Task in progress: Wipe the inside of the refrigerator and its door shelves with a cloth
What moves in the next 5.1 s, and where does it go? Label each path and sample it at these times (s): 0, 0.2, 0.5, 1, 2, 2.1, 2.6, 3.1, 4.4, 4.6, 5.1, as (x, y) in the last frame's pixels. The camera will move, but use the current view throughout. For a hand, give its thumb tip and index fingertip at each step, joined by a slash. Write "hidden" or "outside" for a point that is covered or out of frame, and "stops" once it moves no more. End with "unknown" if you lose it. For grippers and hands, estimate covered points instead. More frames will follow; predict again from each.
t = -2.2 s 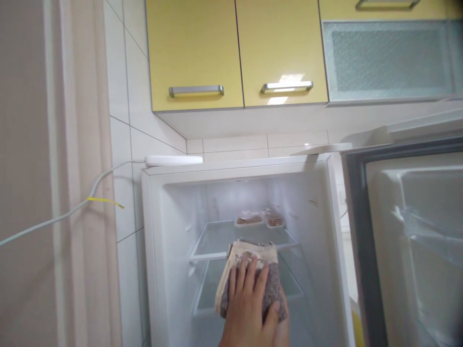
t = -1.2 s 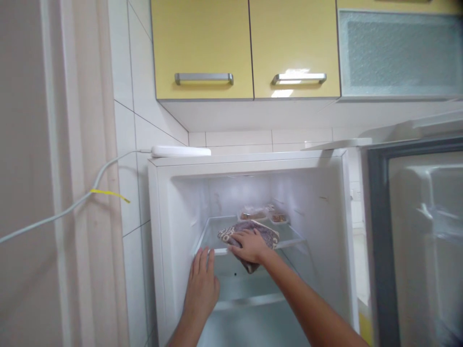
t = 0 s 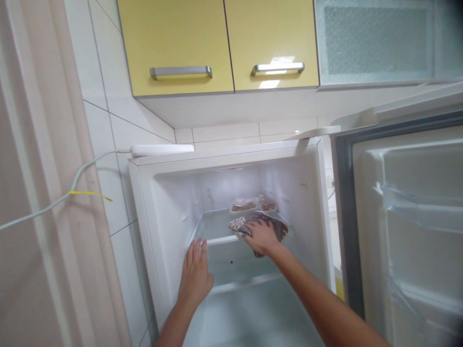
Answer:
brown and cream patterned cloth: (259, 230) (242, 229) (230, 229) (267, 223) (216, 217) (217, 213) (216, 219) (259, 223) (217, 216) (216, 215) (215, 221)
left hand: (202, 270)/(205, 243) (201, 270)/(206, 242) (202, 268)/(206, 241) (204, 268)/(206, 243) (207, 263)/(205, 241) (207, 264)/(205, 241) (208, 263)/(206, 242) (204, 264)/(205, 242) (208, 261)/(204, 244) stops
right hand: (244, 235)/(244, 228) (225, 235)/(226, 230) (217, 239)/(215, 228) (263, 230)/(259, 221) (204, 221)/(205, 216) (203, 219)/(207, 214) (201, 227)/(201, 223) (249, 230)/(246, 222) (203, 222)/(205, 216) (201, 221)/(204, 216) (196, 229)/(198, 224)

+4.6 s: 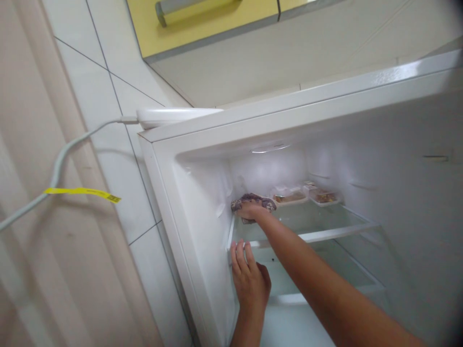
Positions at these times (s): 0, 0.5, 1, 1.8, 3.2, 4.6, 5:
brown and cream patterned cloth: (253, 205) (255, 213) (256, 225) (252, 211) hidden (229, 189) (222, 199)
right hand: (237, 212)/(239, 206) (234, 224)/(235, 217) (240, 238)/(236, 231) (235, 219)/(236, 213) (326, 243)/(317, 227) (330, 239)/(319, 230) (330, 240)/(319, 230)

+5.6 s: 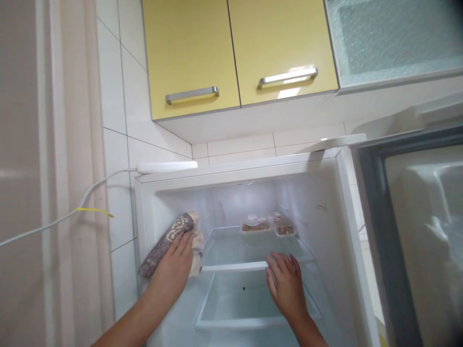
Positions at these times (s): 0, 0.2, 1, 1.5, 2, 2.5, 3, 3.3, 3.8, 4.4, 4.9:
brown and cream patterned cloth: (172, 245) (162, 226) (206, 208) (203, 216) (170, 239) (199, 202) (201, 213) (201, 221) (173, 255) (198, 227) (208, 216)
left hand: (189, 260)/(196, 249) (181, 242)/(190, 225) (214, 215)/(216, 210) (214, 226)/(214, 222) (184, 248)/(191, 245) (210, 211)/(211, 209) unknown

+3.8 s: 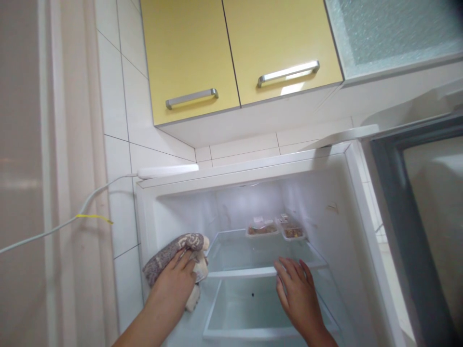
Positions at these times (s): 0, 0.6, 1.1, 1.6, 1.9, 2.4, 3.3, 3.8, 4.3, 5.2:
brown and cream patterned cloth: (177, 262) (202, 232) (213, 220) (212, 224) (197, 242) (193, 219) (228, 236) (271, 213) (250, 201) (272, 195)
left hand: (190, 280)/(195, 276) (213, 248)/(213, 243) (222, 232)/(221, 231) (224, 237)/(224, 236) (209, 258)/(210, 256) (206, 234)/(211, 233) (233, 233)/(231, 225) (232, 261)/(234, 250) (230, 273)/(233, 263) (229, 274)/(232, 263)
right hand: (283, 277)/(273, 266) (283, 277)/(273, 265) (284, 278)/(273, 264) (283, 277)/(273, 264) (283, 279)/(273, 266) (284, 279)/(273, 265) (247, 260)/(253, 240) (258, 213)/(264, 206) (238, 202)/(239, 195) (265, 200)/(266, 192)

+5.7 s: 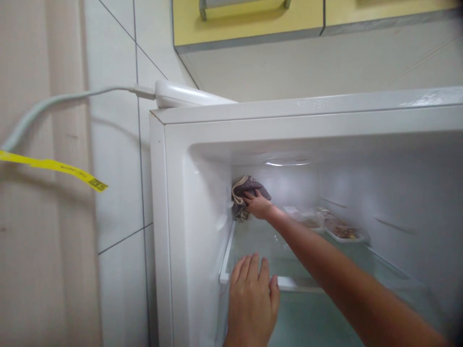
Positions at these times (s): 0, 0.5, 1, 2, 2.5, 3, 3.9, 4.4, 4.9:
brown and cream patterned cloth: (249, 196) (262, 200) (312, 186) (431, 233) (391, 215) (364, 203) (385, 228) (388, 188) (330, 187)
right hand: (251, 210)/(245, 211) (269, 209)/(268, 211) (307, 197)/(303, 197) (416, 260)/(398, 252) unknown

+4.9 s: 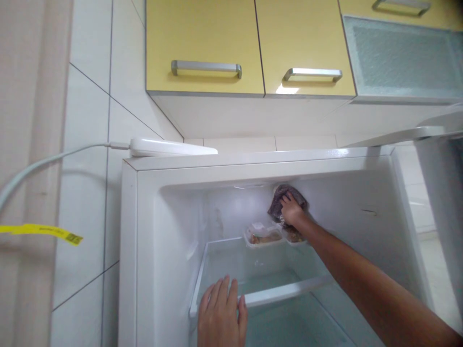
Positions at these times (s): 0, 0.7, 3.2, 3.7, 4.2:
brown and cream patterned cloth: (287, 204) (301, 218) hidden (221, 200) (227, 206)
left hand: (237, 297)/(237, 282) (235, 297)/(236, 283) (237, 299)/(238, 284) (236, 301)/(238, 285) (212, 210)/(221, 204)
right hand: (284, 213)/(281, 214) (309, 209)/(298, 211) unknown

